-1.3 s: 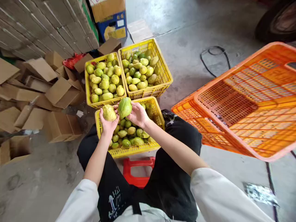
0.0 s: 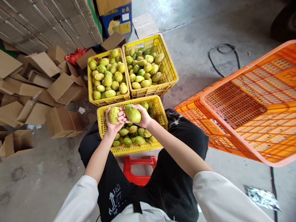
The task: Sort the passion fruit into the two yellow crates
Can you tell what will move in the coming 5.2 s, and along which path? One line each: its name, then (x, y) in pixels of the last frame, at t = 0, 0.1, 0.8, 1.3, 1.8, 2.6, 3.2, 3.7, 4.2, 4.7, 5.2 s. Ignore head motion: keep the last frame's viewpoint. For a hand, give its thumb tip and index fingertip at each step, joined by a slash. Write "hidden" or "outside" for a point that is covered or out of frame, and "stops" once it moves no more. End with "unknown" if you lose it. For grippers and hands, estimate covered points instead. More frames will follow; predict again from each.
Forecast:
wrinkled yellow passion fruit: (114, 115) (114, 116) (119, 115) (121, 116) (121, 116) (122, 116) (118, 116) (118, 116) (121, 118) (116, 115) (120, 116)
left hand: (108, 107)/(118, 109) (108, 107)/(118, 109) (114, 104)/(122, 109) (117, 104)/(123, 109) (121, 107)/(122, 109) (124, 111)/(122, 110) (113, 108)/(121, 109) (113, 106)/(121, 109) (117, 108)/(122, 111) (110, 107)/(120, 108) (114, 105)/(120, 104)
right hand: (130, 106)/(124, 107) (130, 106)/(124, 107) (127, 107)/(130, 107) (129, 104)/(130, 107) (130, 106)/(125, 108) (130, 106)/(129, 108) (128, 104)/(130, 108) (128, 107)/(126, 112) (129, 107)/(125, 110) (128, 104)/(128, 109) unknown

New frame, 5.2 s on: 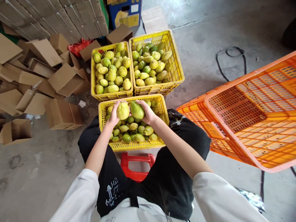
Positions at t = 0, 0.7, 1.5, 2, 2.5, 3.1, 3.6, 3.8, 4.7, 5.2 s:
wrinkled yellow passion fruit: (123, 111) (125, 108) (130, 109) (125, 111) (122, 114) (124, 114) (126, 124) (125, 132) (107, 81) (107, 81)
large green passion fruit: (137, 111) (142, 110) (145, 102) (140, 103) (144, 117) (148, 83) (132, 63) stops
left hand: (117, 100)/(123, 99) (118, 97)/(128, 102) (120, 102)/(127, 99) (121, 103)/(126, 102) (117, 106)/(121, 108) (117, 110)/(116, 110) (125, 123)/(120, 124) (126, 129)/(122, 133) (109, 102)/(106, 98) (109, 128)/(111, 127)

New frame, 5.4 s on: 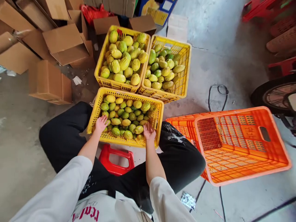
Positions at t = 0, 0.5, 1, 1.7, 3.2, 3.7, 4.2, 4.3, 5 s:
small green passion fruit: hidden (122, 112) (122, 112) (122, 112) (122, 116) (122, 103) (115, 109) (117, 110) (122, 109)
yellow-green oval passion fruit: hidden (138, 124) (138, 124) (141, 128) (139, 124) (146, 112) (159, 117) (156, 117) (162, 114)
left hand: (102, 117)/(105, 116) (111, 117)/(111, 116) (120, 119)/(119, 121) (121, 116)/(121, 121) (124, 120)/(122, 113) (121, 95)/(126, 100) (118, 98)/(120, 101) (121, 102)/(121, 103) (121, 101)/(122, 103)
right hand: (151, 127)/(150, 125) (141, 118)/(140, 118) (135, 117)/(135, 116) (140, 120)/(135, 119) (140, 115)/(134, 118) (152, 103)/(143, 104) (169, 104)/(157, 105) (164, 104)/(155, 106) (171, 103)/(160, 105)

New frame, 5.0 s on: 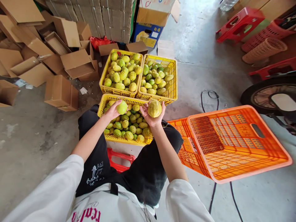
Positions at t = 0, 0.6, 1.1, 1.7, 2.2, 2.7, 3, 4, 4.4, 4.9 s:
yellow-green oval passion fruit: (154, 109) (149, 112) (152, 108) (145, 115) (145, 106) (149, 111) (151, 111) (146, 112) (145, 105) (146, 112)
left hand: (122, 100)/(123, 102) (121, 101)/(121, 104) (126, 103)/(128, 104) (125, 105)/(124, 105) (126, 102)/(127, 103) (126, 105)/(126, 106) (125, 104)/(124, 105) (126, 103)/(125, 104) (124, 101)/(126, 102) (129, 104)/(128, 107)
right hand: (161, 100)/(153, 102) (155, 102)/(150, 106) (158, 100)/(153, 103) (147, 102)/(144, 106) (153, 101)/(147, 103) (154, 103)/(149, 105) (156, 102)/(150, 104) (150, 101)/(145, 104) (154, 100)/(147, 99) (151, 100)/(145, 103)

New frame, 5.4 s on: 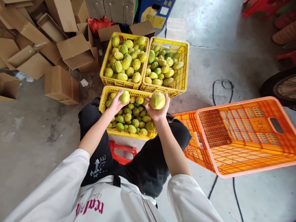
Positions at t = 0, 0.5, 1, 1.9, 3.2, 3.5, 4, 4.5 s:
small green passion fruit: (124, 97) (124, 103) (124, 101) (127, 97) (123, 101) (122, 102) (125, 96) (122, 100)
yellow-green oval passion fruit: (158, 101) (152, 106) (153, 98) (148, 98) (154, 102) (153, 103) (156, 98) (156, 104)
right hand: (165, 92)/(158, 94) (162, 93)/(154, 98) (163, 91)/(154, 92) (159, 93)/(152, 91) (162, 93)/(155, 94) (159, 92)/(152, 94) (165, 92)/(157, 92) (163, 94)/(156, 96)

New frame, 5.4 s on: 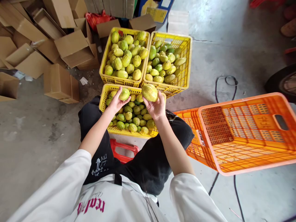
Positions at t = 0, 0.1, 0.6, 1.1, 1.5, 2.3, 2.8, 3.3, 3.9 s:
small green passion fruit: (124, 94) (124, 94) (129, 91) (126, 94) (124, 93) (129, 94) (126, 95) (131, 96) (131, 94)
yellow-green oval passion fruit: (150, 93) (149, 93) (153, 90) (153, 90) (153, 92) (155, 90) (156, 92) (153, 97) (151, 92)
left hand: (122, 86)/(125, 88) (122, 86)/(125, 88) (123, 90)/(127, 86) (122, 86)/(127, 87) (120, 86)/(127, 88) (127, 92)/(127, 91) (124, 89)/(127, 88) stops
right hand: (158, 90)/(156, 87) (158, 90)/(155, 87) (161, 90)/(154, 85) (160, 90)/(154, 88) (160, 90)/(155, 87) (163, 89)/(152, 89) (166, 88)/(151, 89) (161, 91)/(151, 91) (160, 89)/(151, 88)

